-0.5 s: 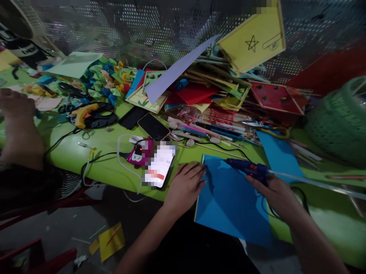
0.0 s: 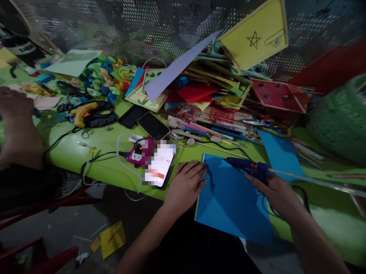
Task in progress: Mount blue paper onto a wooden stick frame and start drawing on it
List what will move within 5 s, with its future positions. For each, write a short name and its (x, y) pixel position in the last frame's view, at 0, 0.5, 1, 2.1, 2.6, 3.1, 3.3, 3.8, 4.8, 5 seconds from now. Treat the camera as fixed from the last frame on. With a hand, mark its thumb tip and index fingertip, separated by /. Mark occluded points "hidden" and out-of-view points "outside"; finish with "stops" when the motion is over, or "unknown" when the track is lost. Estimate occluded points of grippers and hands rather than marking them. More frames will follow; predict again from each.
dark blue hot glue gun: (253, 168) (250, 167) (258, 170) (256, 169) (254, 168) (258, 170) (260, 171) (263, 172) (262, 172) (266, 173)
right hand: (245, 174)/(256, 186) (242, 173)/(252, 185) (250, 177)/(263, 192) (247, 175)/(257, 187) (247, 175)/(257, 187) (251, 177)/(257, 188) (251, 177)/(260, 190) (253, 179)/(267, 194) (253, 179)/(259, 190) (257, 180)/(260, 189)

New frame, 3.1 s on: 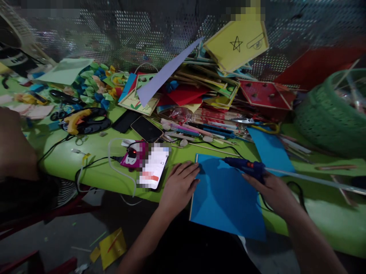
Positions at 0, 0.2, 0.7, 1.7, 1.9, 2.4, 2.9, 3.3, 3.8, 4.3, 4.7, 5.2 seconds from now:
dark blue hot glue gun: (249, 167) (251, 168) (253, 169) (253, 169) (257, 170) (257, 169) (256, 169) (256, 169) (263, 171) stops
right hand: (243, 174)/(250, 185) (243, 174)/(253, 187) (245, 176)/(259, 190) (244, 176)/(251, 187) (249, 177)/(253, 186) (249, 176)/(254, 187) (248, 175)/(254, 186) (247, 175)/(256, 187) (253, 177)/(262, 190) (256, 178)/(269, 193) (255, 178)/(260, 188) (255, 177)/(267, 192)

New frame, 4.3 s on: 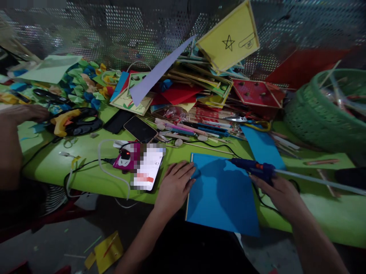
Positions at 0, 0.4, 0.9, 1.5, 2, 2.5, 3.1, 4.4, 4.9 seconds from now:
large blue paper sheet: (222, 194) (222, 194) (222, 194) (222, 194) (222, 194) (217, 195) stops
left hand: (194, 178)/(198, 169) (194, 178)/(198, 169) (193, 178)/(198, 169) (193, 178)/(199, 169) (192, 177)/(199, 169) (186, 175)/(195, 167) stops
right hand: (249, 175)/(262, 190) (249, 175)/(253, 184) (249, 175)/(260, 188) (248, 175)/(256, 187) (245, 174)/(252, 185) (251, 176)/(265, 192) (247, 177)/(259, 192) (253, 179)/(268, 195) (251, 178)/(264, 194)

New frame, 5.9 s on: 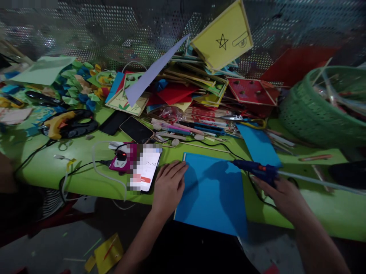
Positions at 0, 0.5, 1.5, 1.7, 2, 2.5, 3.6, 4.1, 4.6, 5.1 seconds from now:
dark blue hot glue gun: (261, 170) (266, 171) (261, 172) (262, 172) (263, 171) (274, 174) (275, 175) (276, 175) (269, 174) (278, 177)
right hand: (252, 177)/(269, 194) (255, 178)/(265, 191) (251, 179)/(264, 193) (251, 179)/(263, 193) (253, 178)/(266, 193) (261, 180)/(277, 196) (263, 182)/(272, 195) (263, 181)/(270, 192) (257, 181)/(262, 188) (265, 182)/(267, 189)

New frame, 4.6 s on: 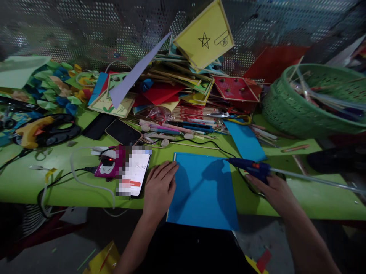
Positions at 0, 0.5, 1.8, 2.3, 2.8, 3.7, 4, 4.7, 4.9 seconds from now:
dark blue hot glue gun: (255, 168) (262, 170) (271, 169) (281, 163) (273, 166) stops
thin wooden stick: (195, 146) (195, 146) (195, 146) (195, 146) (195, 146) (199, 153) (199, 155) stops
right hand: (245, 175)/(250, 181) (252, 175)/(255, 182) (258, 175)/(267, 190) (275, 168)/(274, 174) (237, 155)/(232, 156) (217, 153)/(218, 156) (220, 157)/(220, 159) stops

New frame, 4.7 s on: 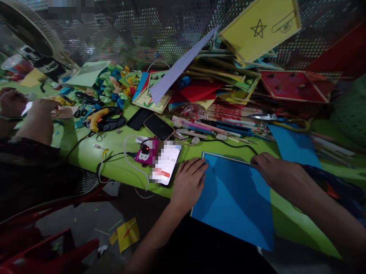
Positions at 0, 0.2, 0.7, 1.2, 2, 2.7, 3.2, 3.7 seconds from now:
left hand: (202, 173)/(210, 165) (202, 173)/(210, 164) (201, 173)/(210, 163) (201, 172)/(209, 162) (213, 167)/(215, 155) (212, 166)/(213, 155) (211, 165)/(213, 155) (202, 157)/(205, 149)
right hand: (254, 165)/(254, 167) (255, 164)/(254, 166) (255, 163)/(252, 165) (264, 162)/(260, 160) (261, 180)/(254, 165) (257, 180)/(252, 164) (257, 180)/(252, 165) (260, 182)/(256, 164)

